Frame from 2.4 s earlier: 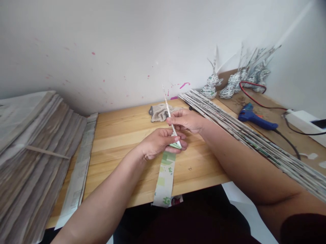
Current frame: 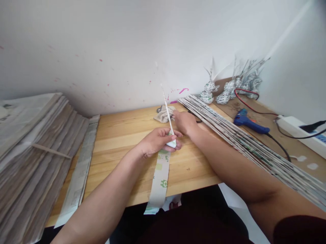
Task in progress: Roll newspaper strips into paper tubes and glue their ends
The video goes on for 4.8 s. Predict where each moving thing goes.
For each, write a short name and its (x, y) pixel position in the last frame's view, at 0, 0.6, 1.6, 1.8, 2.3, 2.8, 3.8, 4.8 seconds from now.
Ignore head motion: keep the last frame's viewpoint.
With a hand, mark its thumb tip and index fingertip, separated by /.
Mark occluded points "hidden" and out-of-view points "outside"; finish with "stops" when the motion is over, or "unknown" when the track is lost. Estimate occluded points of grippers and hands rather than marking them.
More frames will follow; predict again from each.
green-printed newspaper strip / paper tube: (172, 142) (172, 142) (167, 138) (167, 137) (165, 123) (165, 117) (166, 119) (163, 126)
left hand: (179, 137)/(180, 136) (180, 136)/(181, 136) (177, 135)/(176, 136) (174, 134)/(173, 136) (126, 134)/(125, 130) (169, 128)/(169, 127) (156, 121)/(155, 121) (155, 121)/(154, 122)
right hand: (173, 116)/(172, 116) (168, 123)/(164, 129) (166, 129)/(168, 126) (166, 125)/(169, 123) (169, 115)/(174, 115) (165, 113)/(169, 114) (158, 121)/(161, 120) (161, 127)/(161, 127)

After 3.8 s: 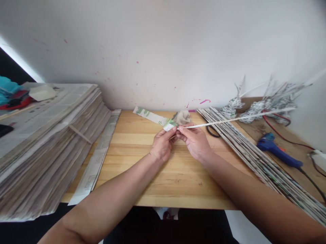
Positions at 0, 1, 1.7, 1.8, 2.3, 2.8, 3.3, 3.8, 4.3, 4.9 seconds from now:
green-printed newspaper strip / paper tube: (187, 127) (182, 133) (180, 133) (180, 133) (179, 134) (179, 135) (182, 137) (179, 136) stops
left hand: (178, 127)/(176, 126) (175, 127)/(174, 127) (174, 125)/(173, 126) (173, 125)/(173, 125) (171, 124)/(171, 125) (170, 125)/(172, 124) (168, 125)/(170, 124) stops
right hand: (180, 127)/(182, 127) (180, 133)/(180, 134) (180, 134)/(181, 136) (181, 134)/(182, 138) (180, 134)/(183, 140) stops

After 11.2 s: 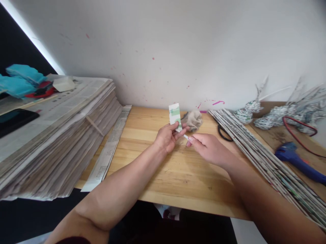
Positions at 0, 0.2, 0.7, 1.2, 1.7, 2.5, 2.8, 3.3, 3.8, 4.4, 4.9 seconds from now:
green-printed newspaper strip / paper tube: (188, 138) (191, 140) (189, 138) (189, 138) (190, 139) (194, 142) (200, 149) (203, 148) (222, 150) (231, 162) (218, 160)
left hand: (178, 123)/(181, 123) (177, 123)/(180, 123) (178, 123)/(181, 123) (178, 123)/(181, 123) (178, 124)/(180, 123) (178, 122)/(179, 123) (177, 124)/(180, 123) (175, 120)/(178, 120) (173, 120)/(174, 119) stops
right hand: (189, 137)/(189, 146) (187, 140)/(190, 143) (189, 139)/(190, 143) (191, 138)/(191, 146) (191, 141)/(191, 146) (192, 133)/(191, 141) (190, 129)/(193, 121) (190, 122)/(195, 126) (183, 133)/(182, 133) (184, 133)/(184, 135) (182, 134)/(183, 135)

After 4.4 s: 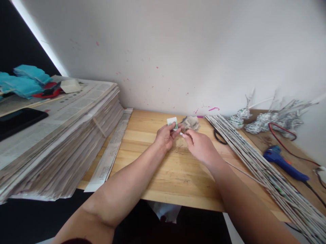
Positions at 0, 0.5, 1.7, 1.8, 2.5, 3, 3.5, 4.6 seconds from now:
green-printed newspaper strip / paper tube: (227, 162) (216, 160) (203, 152) (203, 152) (200, 149) (198, 147) (207, 155) (205, 154)
left hand: (175, 124)/(176, 123) (176, 123)/(176, 123) (177, 123)/(177, 123) (178, 124)/(178, 122) (181, 124)/(183, 121) (179, 122)/(181, 121) (182, 125)/(184, 121) (182, 126)/(184, 122)

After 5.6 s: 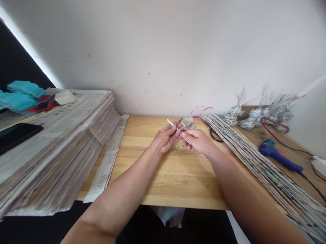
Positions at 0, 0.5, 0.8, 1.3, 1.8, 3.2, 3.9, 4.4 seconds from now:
green-printed newspaper strip / paper tube: (203, 155) (205, 158) (205, 158) (198, 155) (208, 167) (202, 189) (210, 192) (209, 186)
blue hot glue gun: (276, 155) (276, 155) (276, 155) (276, 155) (276, 155) (277, 152) (303, 118) (221, 139)
left hand: (176, 127)/(177, 123) (177, 127)/(177, 122) (177, 127)/(177, 123) (175, 126)/(176, 123) (177, 127)/(179, 125) (180, 133)/(183, 130) (187, 139)/(190, 134) (191, 140)/(193, 136)
right hand: (181, 133)/(178, 139) (182, 132)/(179, 139) (181, 132)/(180, 140) (181, 133)/(183, 141) (182, 135)/(180, 143) (283, 157)/(281, 156) (288, 128)/(286, 132) (218, 147)/(220, 150)

